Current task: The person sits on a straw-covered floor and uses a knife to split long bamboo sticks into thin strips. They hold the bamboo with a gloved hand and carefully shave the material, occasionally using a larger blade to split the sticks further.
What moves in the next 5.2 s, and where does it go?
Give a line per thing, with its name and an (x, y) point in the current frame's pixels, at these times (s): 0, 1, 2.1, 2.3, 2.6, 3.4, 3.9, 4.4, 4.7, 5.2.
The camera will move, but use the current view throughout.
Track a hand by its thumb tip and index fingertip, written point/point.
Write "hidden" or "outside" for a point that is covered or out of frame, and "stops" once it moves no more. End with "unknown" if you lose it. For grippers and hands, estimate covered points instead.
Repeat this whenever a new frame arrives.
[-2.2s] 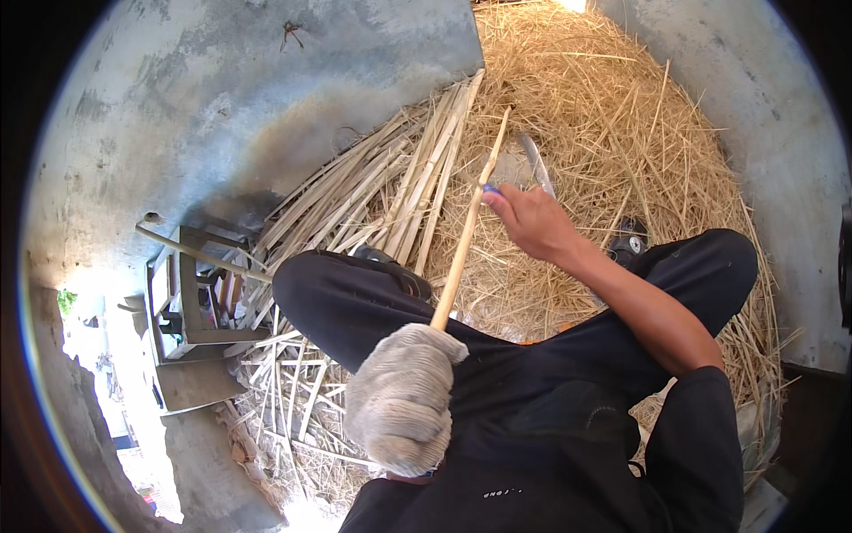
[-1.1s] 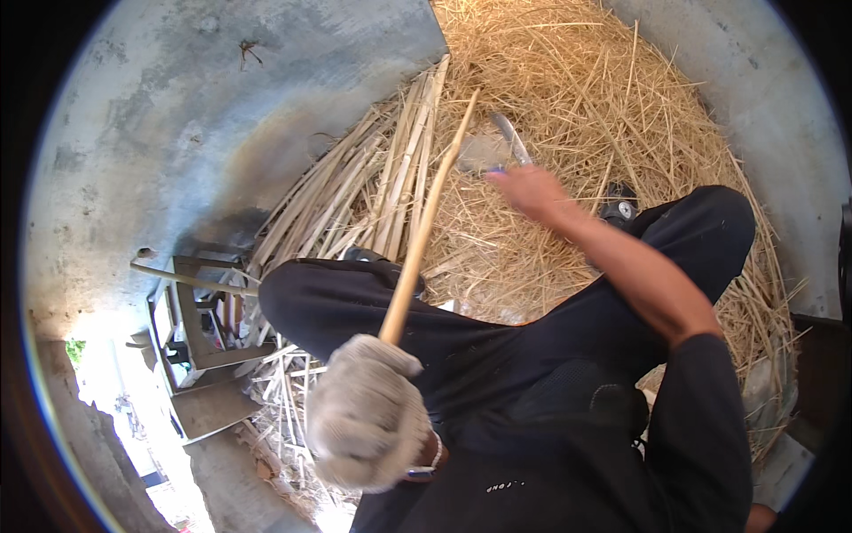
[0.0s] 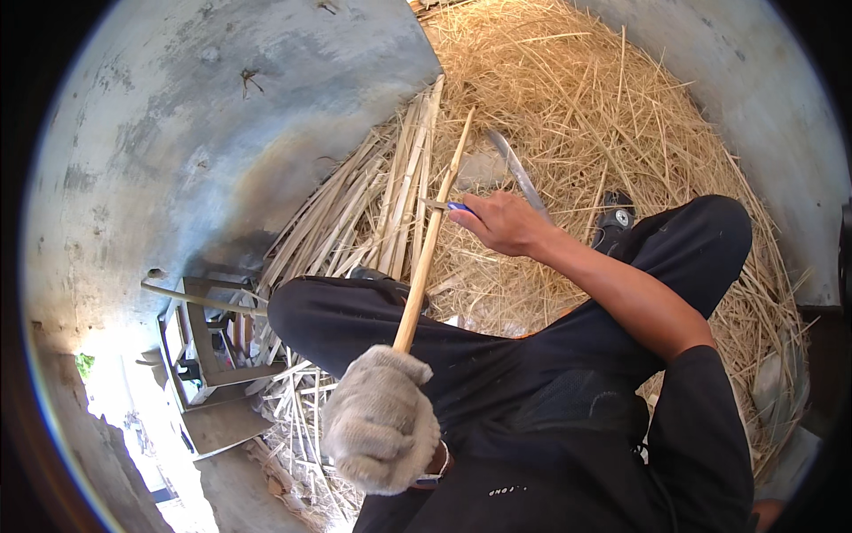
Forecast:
long bamboo strip: (430, 243) (419, 261) (428, 254) (433, 252) (447, 249) (416, 257) (436, 250) (446, 243) (411, 266) (409, 299)
blue-handled utility knife: (459, 208) (440, 234) (458, 253) (468, 207) (474, 187) (459, 114) (479, 186) (478, 173) (557, 9) (466, 186)
left hand: (383, 450)/(403, 443) (365, 482)/(397, 451) (400, 493)/(411, 448) (420, 486)/(428, 444) (446, 490)/(439, 459) (409, 427)/(383, 452) (438, 431)/(404, 461) (461, 430)/(414, 454) (372, 439)/(371, 467) (427, 503)/(403, 502)
right hand: (453, 215)/(473, 216) (441, 244)/(454, 240) (453, 257)/(480, 253) (465, 217)/(489, 217) (473, 191)/(495, 192) (465, 115)/(485, 102) (465, 195)/(487, 187) (472, 184)/(496, 168) (556, 34)/(567, 27) (466, 191)/(482, 192)

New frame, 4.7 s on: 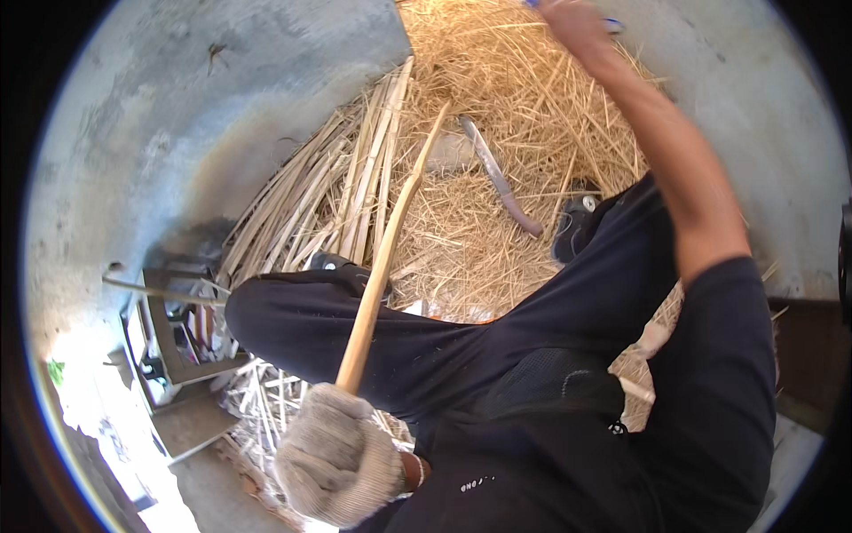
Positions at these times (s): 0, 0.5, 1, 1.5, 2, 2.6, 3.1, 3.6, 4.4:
long bamboo strip: (386, 251) (386, 286) (395, 275) (380, 270) (378, 262) (384, 264) (414, 264) (392, 277) (389, 262)
blue-handled utility knife: (543, 4) (437, 172) (454, 189) (451, 220) (413, 276) (397, 324) (413, 273) (406, 309) (437, 200)
left hand: (352, 439)/(353, 470) (418, 504)/(390, 504) (392, 518)/(383, 500) (364, 512)/(365, 481) (376, 481)/(354, 486) (282, 498)/(349, 484) (335, 521)/(374, 481) (298, 502)/(358, 482) (294, 499)/(356, 484)
right hand: (539, 27)/(551, 22) (437, 177)/(453, 178) (447, 178)/(458, 203) (448, 201)/(468, 231) (427, 301)/(430, 283) (419, 316)/(428, 299) (424, 285)/(433, 268) (419, 308)/(424, 288) (437, 220)/(454, 215)

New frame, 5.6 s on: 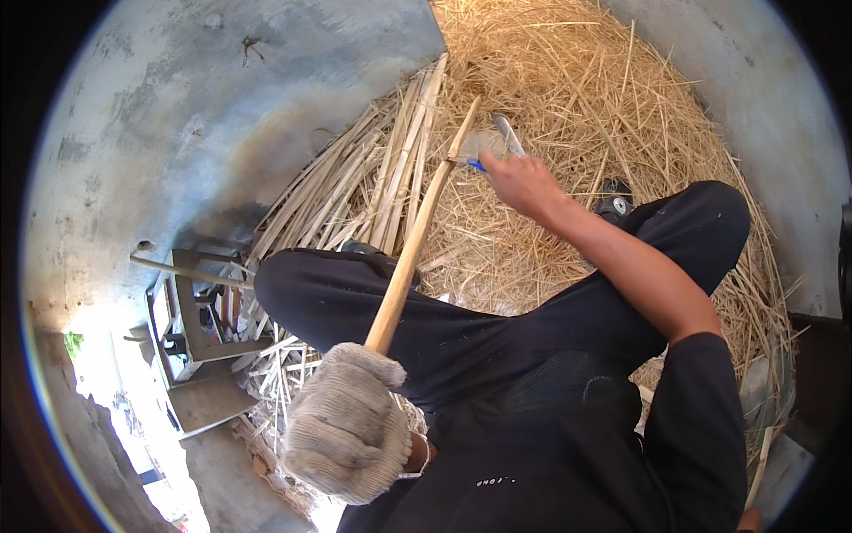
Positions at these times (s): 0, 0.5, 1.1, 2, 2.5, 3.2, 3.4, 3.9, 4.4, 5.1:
long bamboo strip: (417, 237) (399, 234) (397, 239) (409, 242) (399, 246) (444, 234) (406, 234) (413, 240) (410, 238) (389, 254)
blue-handled utility knife: (477, 164) (590, 103) (432, 237) (448, 216) (442, 230) (501, 178) (464, 277) (456, 291) (445, 291) (434, 252)
left hand: (386, 431)/(358, 453) (297, 439)/(330, 456) (361, 470)/(367, 451) (376, 465)/(376, 458) (394, 477)/(380, 465) (479, 495)/(481, 477) (430, 518)/(450, 465) (424, 481)/(428, 456) (401, 492)/(425, 455) (385, 437)/(362, 445)
right hand: (481, 164)/(492, 162) (591, 106)/(598, 105) (447, 240)/(455, 225) (457, 219)/(471, 211) (447, 242)/(459, 225) (484, 197)/(492, 182) (459, 286)/(470, 267) (451, 308)/(478, 288) (440, 303)/(465, 290) (436, 255)/(464, 255)

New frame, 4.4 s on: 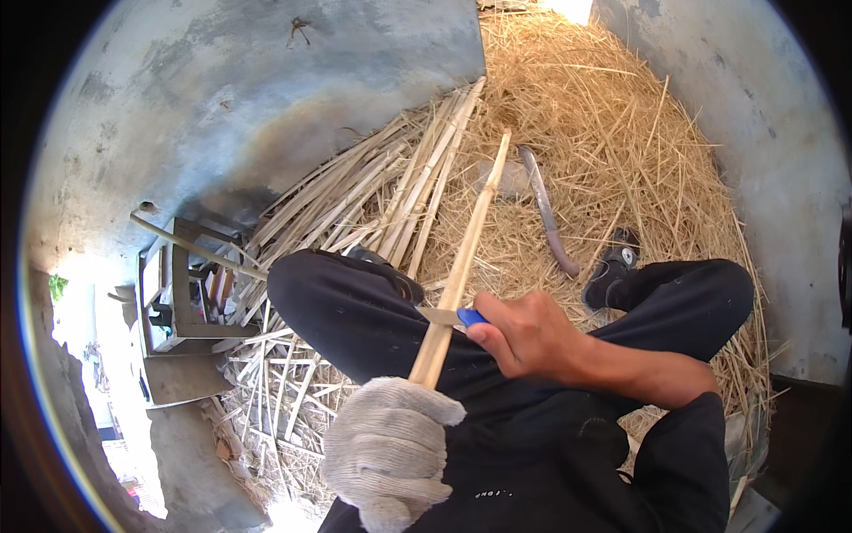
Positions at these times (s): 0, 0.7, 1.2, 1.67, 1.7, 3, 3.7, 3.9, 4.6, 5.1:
long bamboo strip: (462, 264) (442, 278) (431, 282) (446, 256) (439, 258) (457, 239) (464, 244) (473, 245) (478, 243) (486, 250)
blue-handled utility knife: (471, 317) (463, 277) (516, 196) (458, 290) (456, 287) (473, 237) (468, 235) (489, 213) (501, 214) (520, 199)
left hand: (425, 511)/(446, 476) (410, 457)/(381, 462) (322, 443)/(341, 442) (301, 467)/(358, 455) (297, 468)/(357, 455) (274, 472)/(371, 458) (279, 493)/(361, 451) (296, 501)/(377, 457) (317, 487)/(362, 445) (275, 493)/(364, 449)
right hand: (466, 329)/(489, 318) (467, 280)/(491, 283) (498, 211)/(514, 219) (452, 302)/(479, 295) (454, 283)/(481, 281) (466, 254)/(487, 255) (464, 249)/(491, 255) (479, 232)/(502, 238) (482, 232)/(507, 240) (490, 211)/(502, 209)

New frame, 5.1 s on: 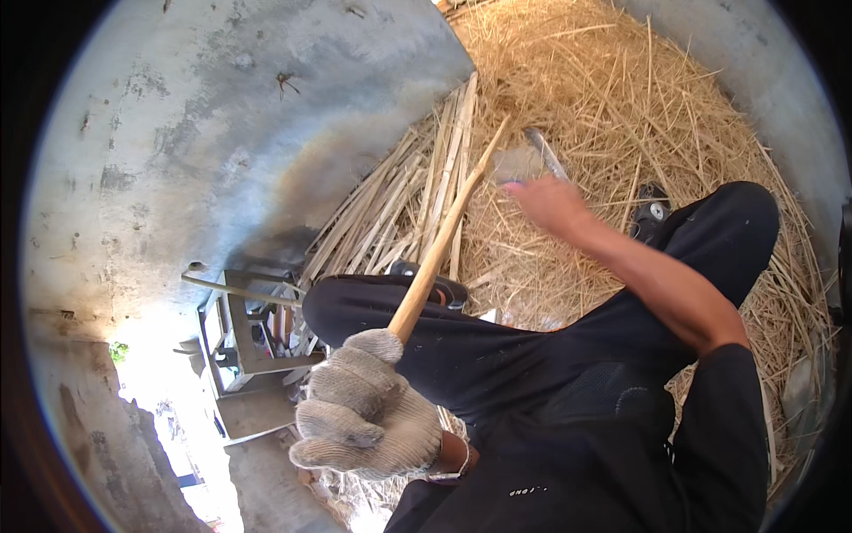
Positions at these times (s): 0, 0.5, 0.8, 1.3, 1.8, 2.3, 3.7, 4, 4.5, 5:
long bamboo strip: (439, 247) (441, 233) (436, 237) (432, 240) (428, 244) (460, 242) (433, 250) (436, 246) (410, 255) (418, 255)
blue-handled utility knife: (513, 187) (493, 195) (468, 226) (461, 258) (477, 226) (508, 181) (473, 212) (495, 192) (463, 249) (450, 263)
left hand: (287, 461)/(361, 428) (310, 464)/(397, 440) (301, 448)/(379, 437) (301, 453)/(378, 438) (293, 445)/(367, 435) (320, 468)/(394, 442) (300, 445)/(377, 442) (290, 455)/(366, 432) (292, 439)/(355, 425) (285, 431)/(351, 419)
right hand: (484, 206)/(501, 201) (478, 213)/(507, 216) (462, 240)/(493, 238) (460, 246)/(483, 251) (465, 237)/(493, 239) (495, 191)/(518, 199) (465, 218)/(493, 220) (485, 196)/(508, 205) (457, 271)/(481, 266) (454, 263)/(477, 258)

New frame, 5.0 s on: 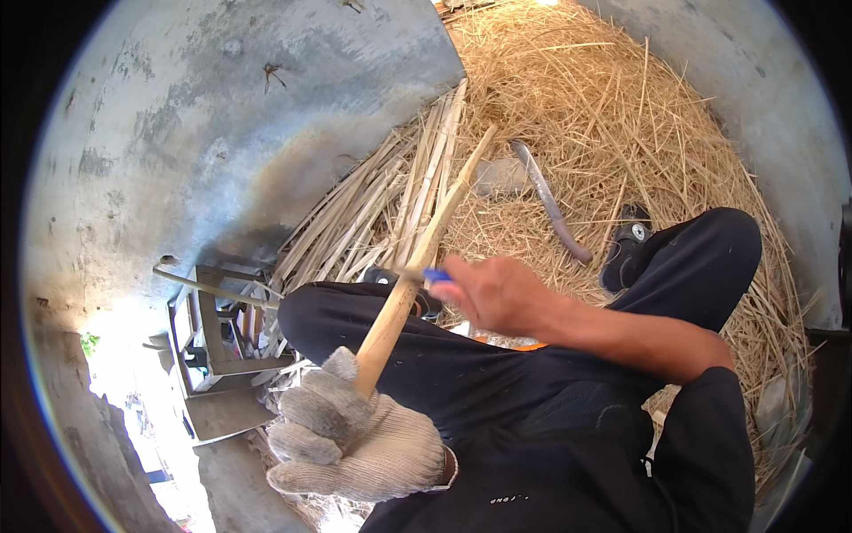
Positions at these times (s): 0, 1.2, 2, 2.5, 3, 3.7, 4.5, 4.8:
blue-handled utility knife: (438, 276) (431, 257) (465, 214) (462, 205) (558, 131) (454, 236) (467, 206) (485, 186)
left hand: (267, 459)/(336, 445) (253, 465)/(309, 426) (247, 461)/(311, 438) (263, 475)/(324, 442) (271, 474)/(339, 441) (272, 453)/(334, 444) (267, 451)/(329, 441) (267, 447)/(324, 437)
right hand: (443, 276)/(466, 272) (430, 273)/(455, 266) (452, 229)/(473, 233) (464, 206)/(485, 205) (550, 152)/(550, 147) (444, 263)/(473, 257) (461, 213)/(485, 214) (492, 179)/(513, 176)

